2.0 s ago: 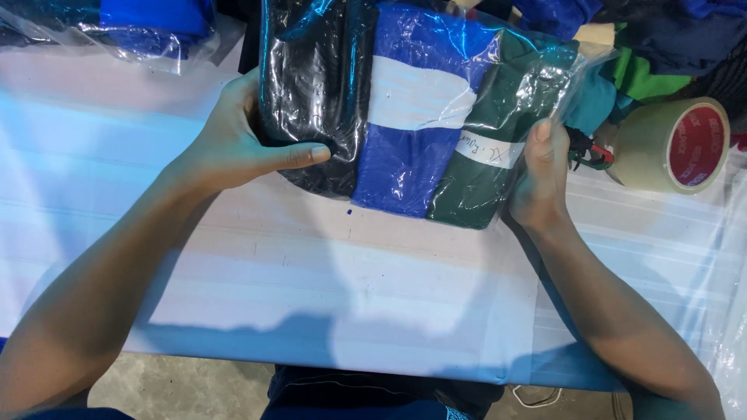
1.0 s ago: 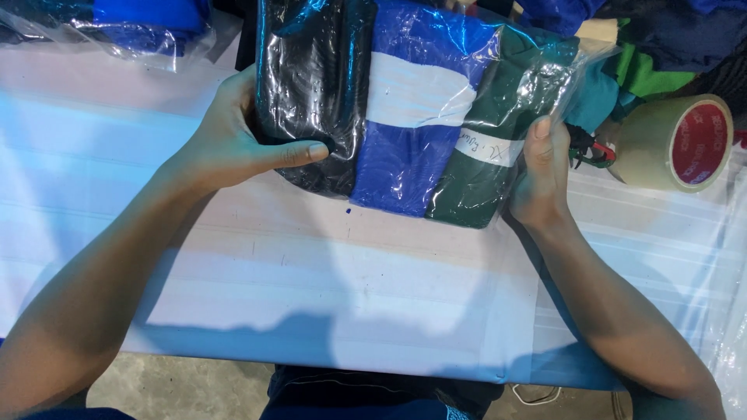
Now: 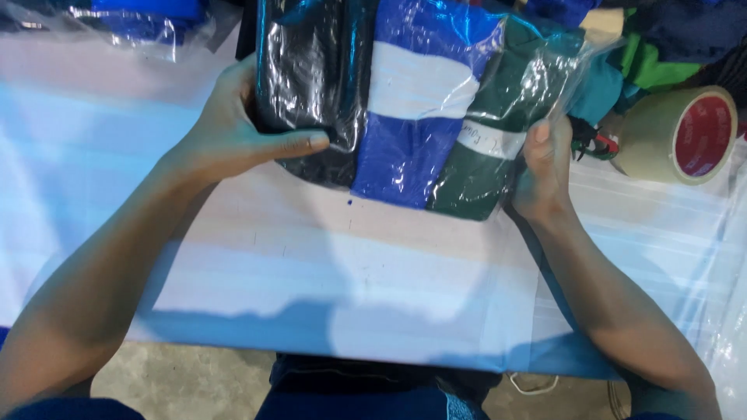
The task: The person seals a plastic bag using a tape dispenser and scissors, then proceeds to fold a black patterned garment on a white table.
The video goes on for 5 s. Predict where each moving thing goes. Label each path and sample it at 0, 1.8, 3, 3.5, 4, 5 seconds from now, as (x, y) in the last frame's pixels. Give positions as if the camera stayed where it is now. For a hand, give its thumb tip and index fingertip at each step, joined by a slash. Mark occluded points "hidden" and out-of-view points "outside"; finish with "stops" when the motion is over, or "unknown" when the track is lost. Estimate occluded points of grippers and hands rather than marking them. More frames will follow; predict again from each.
clear plastic bag of folded garments: (418, 99) hidden outside stops
black patterned garment: hidden outside outside outside outside (436, 94)
right hand: (537, 129)/(514, 68) (349, 190)/(347, 150) (423, 96)/(438, 129) (427, 100)/(439, 129) (499, 75)/(505, 79) (535, 131)/(507, 90)

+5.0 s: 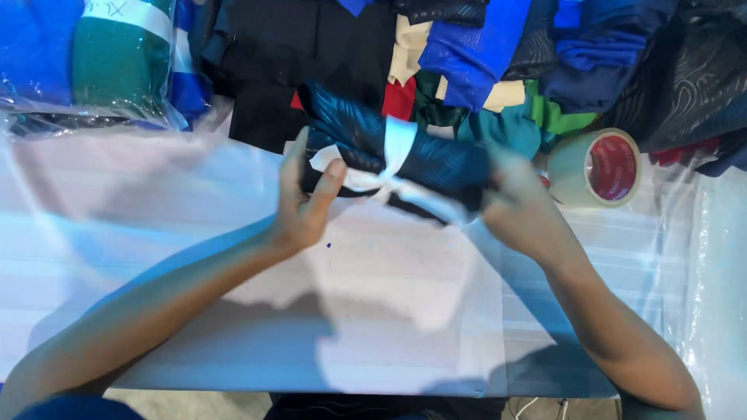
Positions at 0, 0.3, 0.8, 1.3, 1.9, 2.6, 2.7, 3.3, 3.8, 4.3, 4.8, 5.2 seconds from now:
black patterned garment: (397, 157) (377, 188) (375, 197) (363, 201) (367, 197) (369, 200) (369, 200) (369, 198) (369, 200) (368, 200) (378, 202) (399, 194)
white fabric tie strip: (389, 175) (372, 188) (370, 197) (366, 214) (368, 208) (371, 217) (370, 218) (372, 214) (371, 223) (369, 216) (388, 215) (525, 105)
left hand: (340, 165)/(324, 138) (351, 174)/(317, 134) (362, 197)/(368, 189) (363, 218)/(364, 214) (363, 216)/(361, 218) (363, 221)/(366, 222) (362, 222)/(363, 223) (363, 219)/(365, 216) (360, 248)/(343, 234) (330, 200)/(343, 205) (343, 247)/(353, 217) (377, 251)/(382, 214)
right hand: (478, 181)/(452, 151) (455, 182)/(454, 186) (383, 209)/(386, 202) (374, 223)/(376, 223) (379, 216)/(381, 224) (389, 221)/(390, 227) (387, 221)/(388, 227) (387, 216)/(385, 215) (403, 229)/(404, 232) (388, 223)/(371, 221) (424, 173)/(419, 169) (566, 84)/(566, 80)

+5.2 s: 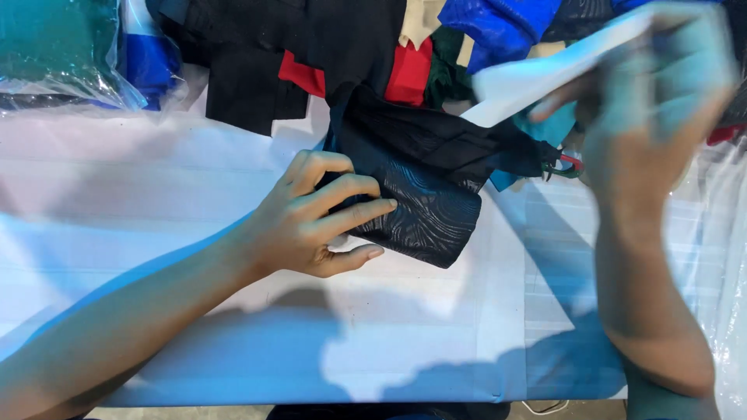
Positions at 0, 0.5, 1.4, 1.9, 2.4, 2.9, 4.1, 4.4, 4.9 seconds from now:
black patterned garment: (409, 181) (411, 181) (397, 182) (367, 227) (370, 235) (367, 234) (371, 234) (343, 230) (322, 230)
white fabric tie strip: (566, 68) (635, 56) (584, 98) stops
left hand: (383, 248)/(388, 205) (384, 242)/(387, 196) (309, 171)/(312, 138) (284, 123)/(291, 116) (376, 308)/(360, 232) (302, 318)/(343, 305) (277, 232)/(277, 213) (204, 203)/(137, 207) (102, 211)/(117, 142)
right hand: (627, 38)/(628, 31) (682, 59)/(680, 31) (425, 240)/(441, 199) (432, 183)/(445, 159) (452, 159)/(443, 137) (436, 157)/(447, 134) (470, 204)/(512, 233) (405, 234)/(417, 209) (401, 270)/(415, 211)

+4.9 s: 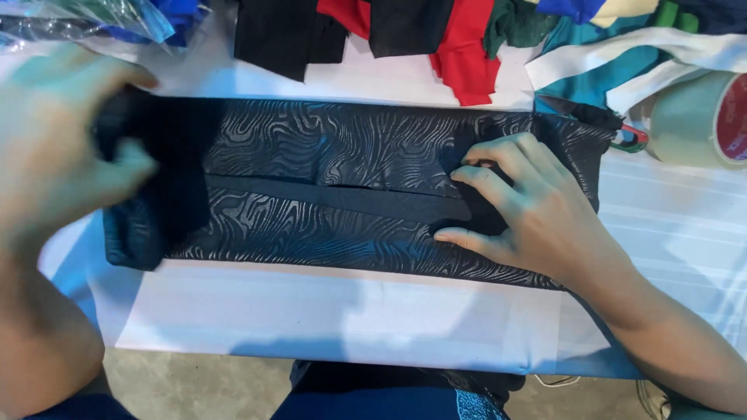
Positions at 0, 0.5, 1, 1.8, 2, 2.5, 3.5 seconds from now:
black patterned garment: (356, 189) (321, 188) (332, 191) (375, 195) (422, 199) (402, 194) (417, 202)
left hand: (130, 157)/(143, 82) (126, 104)/(77, 73) (328, 209)/(343, 126) (323, 211)/(328, 107) (297, 180)/(294, 91) (82, 122)/(87, 74) (193, 213)/(193, 150)
right hand: (437, 237)/(459, 174) (485, 169)/(497, 131) (506, 152)/(528, 137) (573, 237)/(600, 163) (617, 237)/(659, 179) (622, 235)/(673, 176) (558, 273)/(579, 248)

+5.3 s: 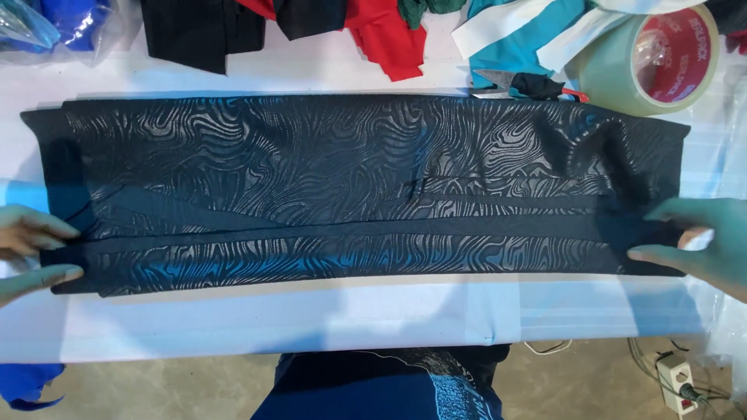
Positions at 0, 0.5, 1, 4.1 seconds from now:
right hand: (626, 253)/(645, 224) (627, 143)/(641, 115) (665, 164)/(683, 144) (662, 151)/(684, 113)

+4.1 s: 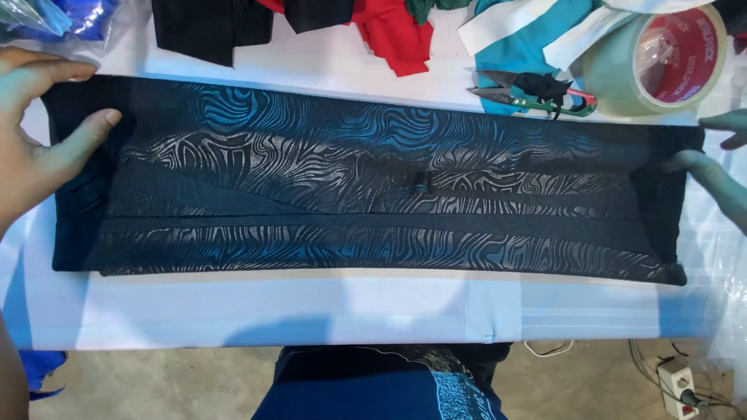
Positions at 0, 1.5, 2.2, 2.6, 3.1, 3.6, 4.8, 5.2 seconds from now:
black patterned garment: (371, 184) (366, 180) (369, 177) (366, 172) (370, 175) (372, 176) (371, 173) (370, 169)
thread snip scissors: (537, 92) (612, 52) (688, 33) stops
left hand: (113, 112)/(88, 69) (308, 158)/(328, 78) (292, 102)/(300, 71) (353, 186)/(346, 139) (350, 188)/(337, 153) (351, 179)/(346, 154) (286, 130)/(295, 89) (248, 114)/(269, 61)
right hand: (674, 159)/(698, 122) (626, 70)/(647, 39) (483, 155)/(488, 82) (458, 157)/(456, 125) (447, 201)/(457, 150) (468, 130)/(463, 113) (516, 122)/(500, 81) (537, 101)/(520, 66)

